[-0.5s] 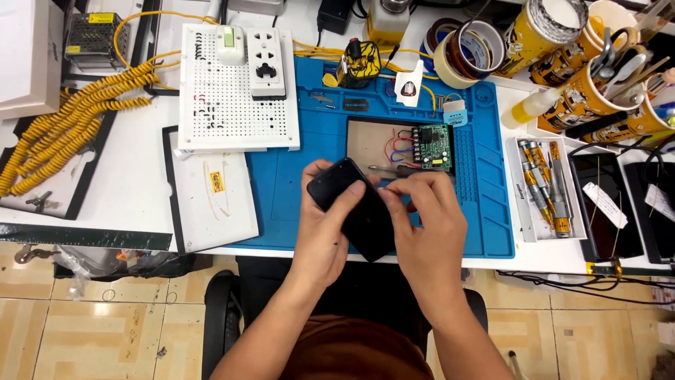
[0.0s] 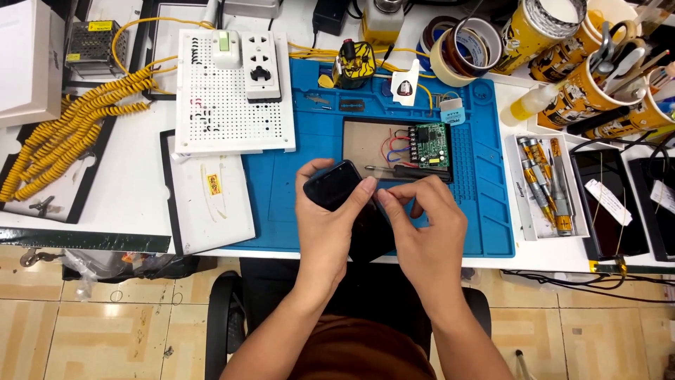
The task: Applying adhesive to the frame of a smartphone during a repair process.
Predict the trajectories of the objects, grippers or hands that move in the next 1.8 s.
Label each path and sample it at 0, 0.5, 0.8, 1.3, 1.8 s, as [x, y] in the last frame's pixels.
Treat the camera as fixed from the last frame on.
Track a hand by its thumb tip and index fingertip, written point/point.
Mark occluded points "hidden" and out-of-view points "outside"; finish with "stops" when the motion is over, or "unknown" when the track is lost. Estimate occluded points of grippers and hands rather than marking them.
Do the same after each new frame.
small translucent pink plastic film: hidden [393, 198] [527, 137] [485, 130] [485, 130]
left hand: [374, 182]/[333, 162] [370, 179]/[331, 161] [368, 182]/[331, 162] [368, 187]/[336, 164] [301, 166]/[348, 146]
right hand: [382, 190]/[384, 198] [414, 192]/[417, 200] [549, 135]/[564, 129] [398, 185]/[397, 166] [371, 195]/[374, 182]

